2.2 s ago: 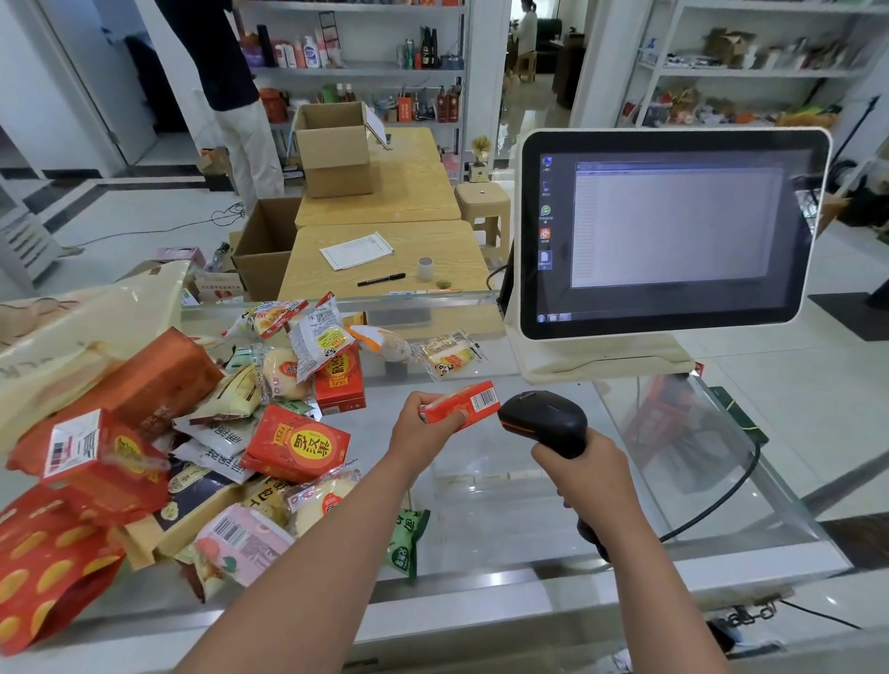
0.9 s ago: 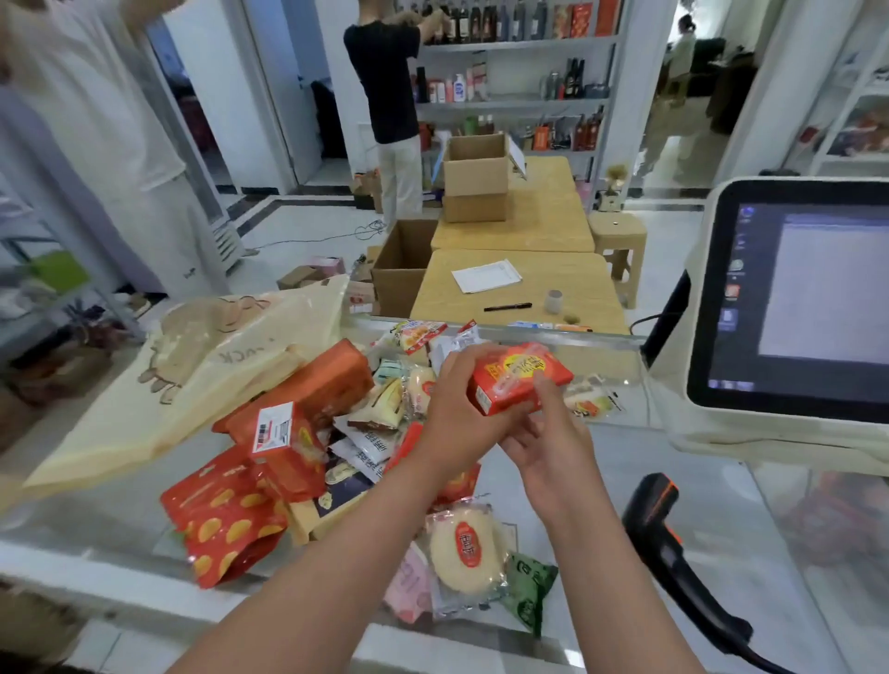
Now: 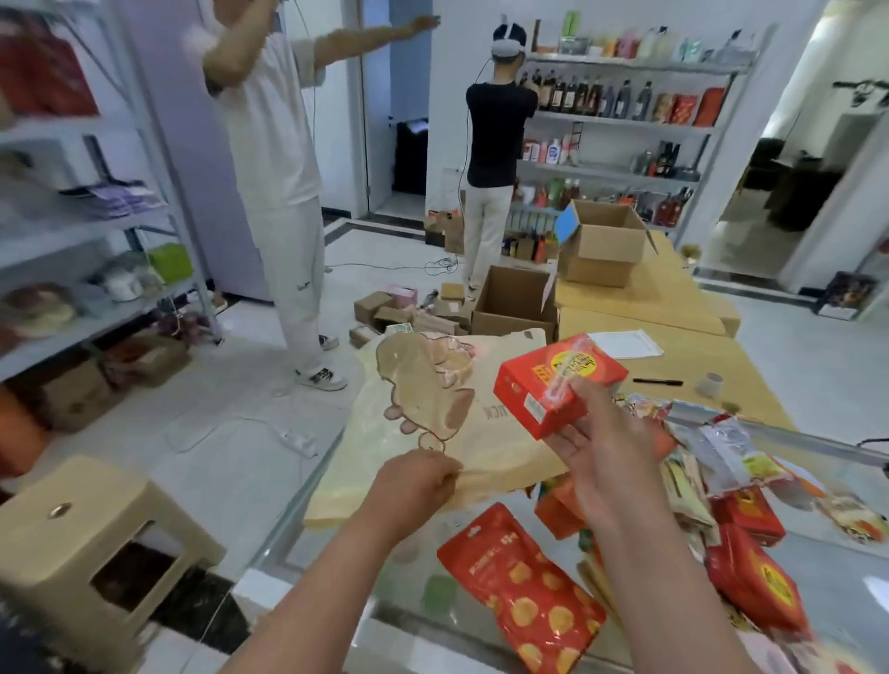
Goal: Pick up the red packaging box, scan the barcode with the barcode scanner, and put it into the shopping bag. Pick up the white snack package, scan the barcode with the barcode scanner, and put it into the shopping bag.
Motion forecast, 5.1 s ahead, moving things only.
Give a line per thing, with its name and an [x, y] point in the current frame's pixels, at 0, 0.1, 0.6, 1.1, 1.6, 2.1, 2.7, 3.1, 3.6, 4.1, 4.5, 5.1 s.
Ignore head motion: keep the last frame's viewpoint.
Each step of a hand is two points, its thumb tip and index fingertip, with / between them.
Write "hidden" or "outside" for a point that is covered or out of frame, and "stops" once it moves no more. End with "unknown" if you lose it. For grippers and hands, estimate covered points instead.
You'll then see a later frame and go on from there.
red drink carton: [558, 385] [540, 393] [433, 434] [446, 394] [456, 364] hidden hidden hidden hidden hidden hidden hidden
pale yellow shopping bag: [438, 417] [430, 411] [491, 394] [493, 409] [486, 413] [441, 420] [465, 398] stops
white snack package with red edges: [731, 454] [731, 454] [731, 454] [731, 454] [731, 454] [731, 454] [731, 454] [730, 452] [782, 395] [788, 442] [871, 476] outside
left hand: [454, 474]/[462, 462] [449, 448]/[448, 457] [439, 311]/[453, 301] [432, 320]/[452, 310] [412, 317]/[424, 323] [509, 350]/[498, 384] [732, 418]/[721, 445] [766, 424]/[756, 443] [759, 417]/[778, 455] [725, 414]/[737, 426] [809, 418]/[823, 455] outside
right hand: [568, 375]/[564, 377] [551, 386]/[545, 391] [441, 420]/[443, 433] unknown

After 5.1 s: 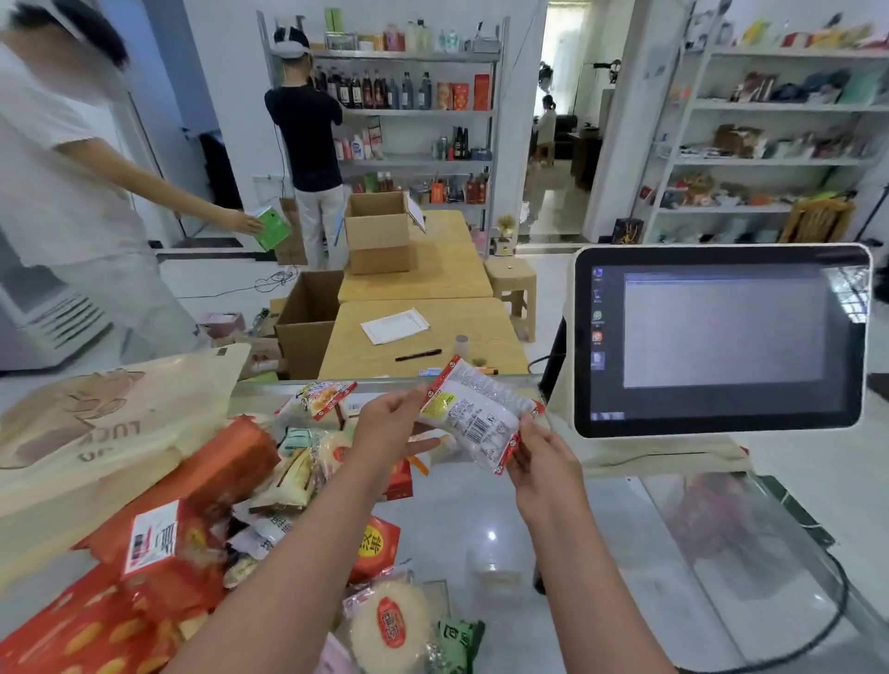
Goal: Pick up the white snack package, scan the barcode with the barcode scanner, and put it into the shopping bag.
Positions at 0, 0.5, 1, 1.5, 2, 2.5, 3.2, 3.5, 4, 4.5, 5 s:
black barcode scanner: [539, 578] [539, 578] [539, 578] [539, 578] [557, 540] [571, 541] [589, 510] [585, 510] [585, 514] [582, 518] [581, 520]
white snack package with red edges: [479, 413] [454, 412] [464, 421] [465, 432] [470, 446] [484, 456] [498, 457] stops
left hand: [425, 382]/[437, 397] [395, 370]/[409, 398] [395, 354]/[425, 367] [468, 416]/[452, 408] [479, 433]/[461, 423] [495, 442]/[482, 432] [505, 433]/[496, 431] [493, 431]/[486, 430] stops
right hand: [516, 417]/[515, 423] [456, 471]/[457, 477] [455, 474]/[460, 477] [463, 486]/[465, 486] [519, 537]/[558, 527] [575, 575]/[589, 571] [584, 544]/[593, 551] [581, 546]/[590, 553] [582, 550]/[590, 556] [579, 556]/[584, 557] [576, 558]/[579, 557]

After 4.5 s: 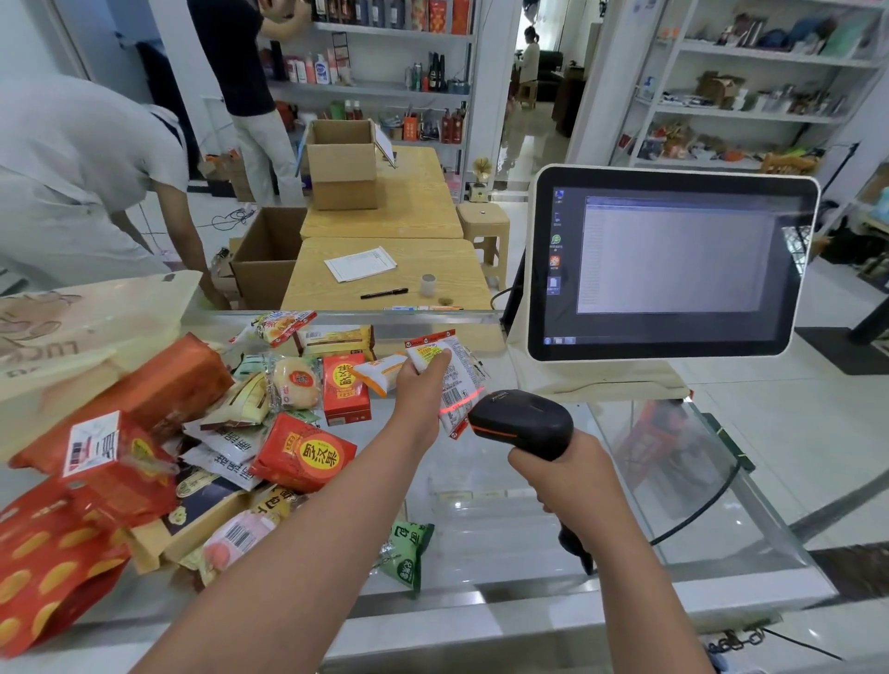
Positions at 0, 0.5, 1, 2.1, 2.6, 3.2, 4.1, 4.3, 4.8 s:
black barcode scanner: [525, 425] [524, 427] [526, 428] [527, 425] [514, 427] [527, 420] [527, 423] [512, 427] [490, 464]
white snack package with red edges: [450, 381] [452, 381] [453, 378] [455, 379] [453, 375] [454, 379] [452, 379] [449, 380] [432, 390]
left hand: [447, 352]/[438, 350] [446, 352]/[441, 351] [452, 348]/[446, 347] [452, 348]/[446, 348] [452, 347]/[452, 351] [428, 338]/[453, 342] [419, 336]/[448, 340] [419, 338]/[448, 344] [435, 371]/[430, 366]
right hand: [519, 457]/[524, 458] [517, 459]/[520, 458] [518, 462]/[521, 459] [517, 460]/[520, 458] [507, 462]/[516, 465] [518, 456]/[529, 466] [515, 455]/[520, 454] [499, 457]/[507, 452] [484, 500]/[500, 473]

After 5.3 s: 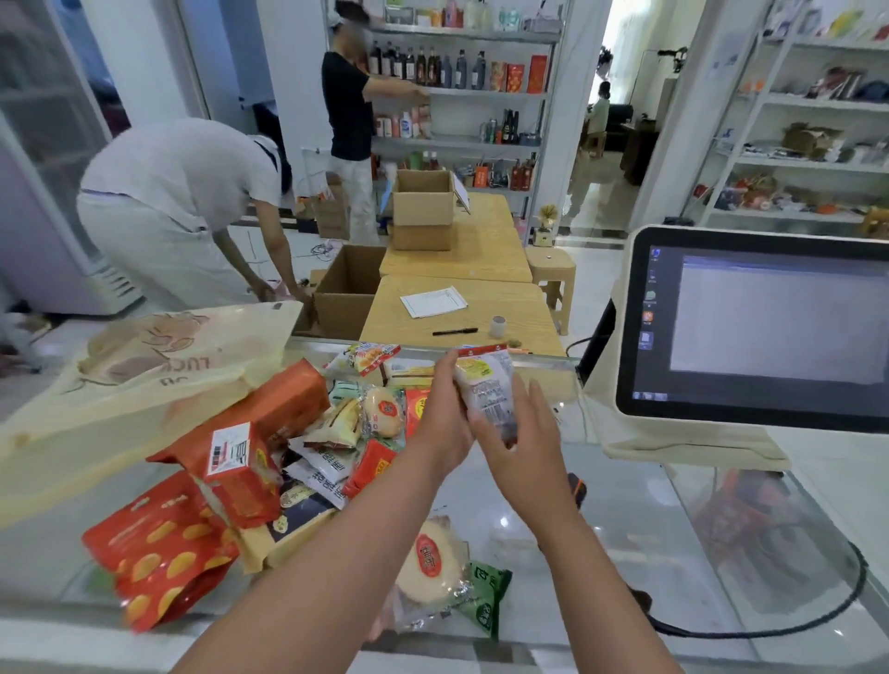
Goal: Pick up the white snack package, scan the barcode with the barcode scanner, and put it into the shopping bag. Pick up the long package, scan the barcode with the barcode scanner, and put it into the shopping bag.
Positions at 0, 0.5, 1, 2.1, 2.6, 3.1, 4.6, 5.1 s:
pale yellow shopping bag: [146, 389] [146, 389] [122, 385] [185, 392] [165, 421] [183, 378] stops
white snack package with red edges: [488, 391] [286, 344] [48, 427] [22, 307] hidden hidden hidden hidden
long white and orange package: [460, 411] [460, 411] [460, 411] [460, 411] [460, 411] hidden [445, 403] [452, 440]
left hand: [460, 350]/[498, 362] [191, 355]/[190, 326] [56, 433]/[67, 394] outside/[3, 266] [65, 289]/[85, 332] [319, 334]/[327, 342] [463, 349]/[460, 383] [467, 415]/[458, 430]
right hand: [474, 410]/[516, 366] [286, 352]/[295, 332] [92, 423]/[104, 407] [134, 354]/[155, 360] [116, 356]/[83, 358] [350, 346]/[334, 344] [424, 424]/[411, 417] [485, 420]/[501, 415]

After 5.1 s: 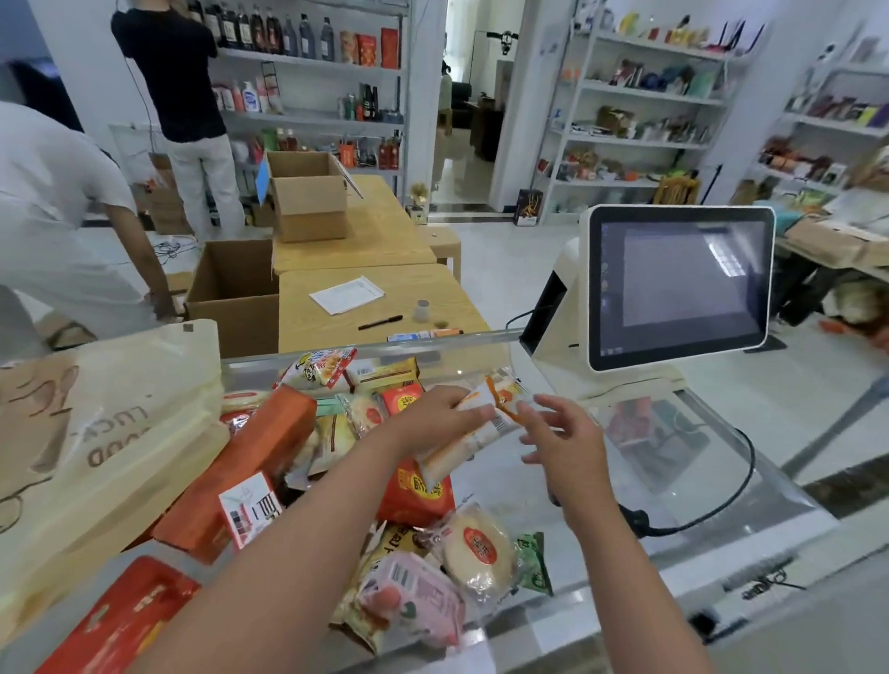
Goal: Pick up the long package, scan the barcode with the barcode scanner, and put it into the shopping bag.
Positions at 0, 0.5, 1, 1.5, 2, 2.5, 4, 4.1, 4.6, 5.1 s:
black barcode scanner: [558, 497] [558, 497] [563, 474] [597, 453] [593, 453] [594, 455] [592, 477] [591, 474] [591, 469] [572, 466]
long white and orange package: [469, 431] [523, 446] [529, 449] [522, 454] [512, 458] [515, 458] [515, 462] stops
left hand: [496, 404]/[484, 420] [540, 418]/[511, 431] [546, 422]/[526, 448] [542, 427]/[514, 449] [537, 438]/[506, 460] [536, 439]/[507, 461] [541, 443]/[506, 464] stops
right hand: [523, 404]/[528, 396] [556, 437]/[553, 451] [565, 525]/[573, 477] [622, 482]/[614, 458] [621, 484]/[613, 463] [631, 484]/[632, 471] [640, 502]/[627, 489] [640, 499]/[629, 485] [636, 499]/[633, 476] [613, 499]/[607, 477]

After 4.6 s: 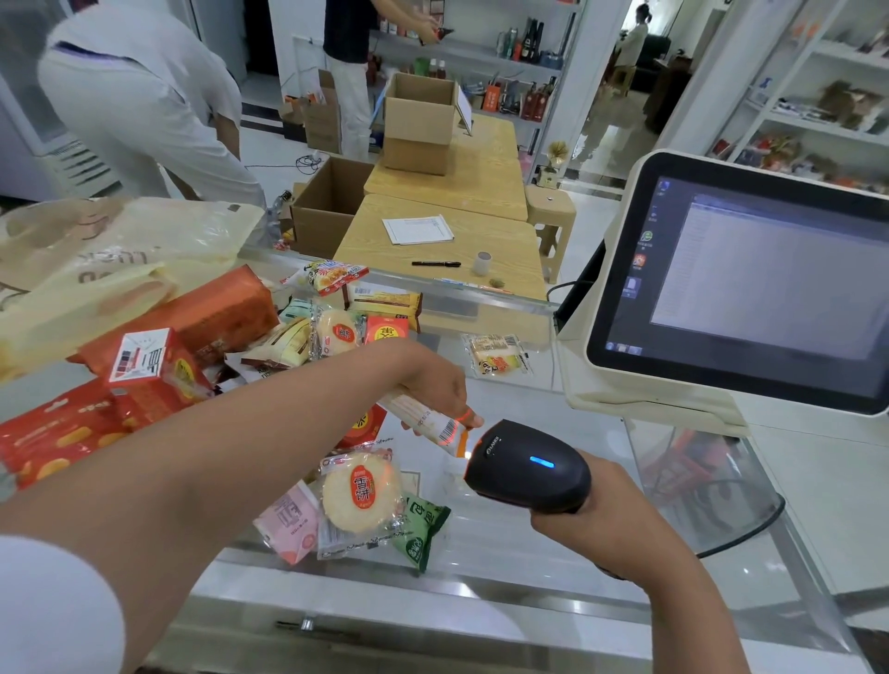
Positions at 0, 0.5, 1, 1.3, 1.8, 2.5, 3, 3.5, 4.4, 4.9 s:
pale yellow shopping bag: [114, 267] [114, 267] [114, 267] [114, 267] [114, 267] outside outside outside [81, 296] [66, 288]
long white and orange package: [429, 422] [422, 426] [440, 430] [450, 414] [368, 342] outside outside hidden hidden hidden
left hand: [480, 417]/[441, 427] [480, 419]/[434, 428] [503, 409]/[459, 415] [513, 368]/[482, 368] [393, 252]/[408, 281] outside/[8, 272] outside outside outside [208, 242]/[240, 239]
right hand: [536, 514]/[535, 485] [526, 506]/[531, 480] [509, 504]/[529, 477] [498, 459]/[552, 405] [388, 328]/[411, 320] outside/[49, 214] outside outside [18, 231]/outside [283, 238]/[258, 236]

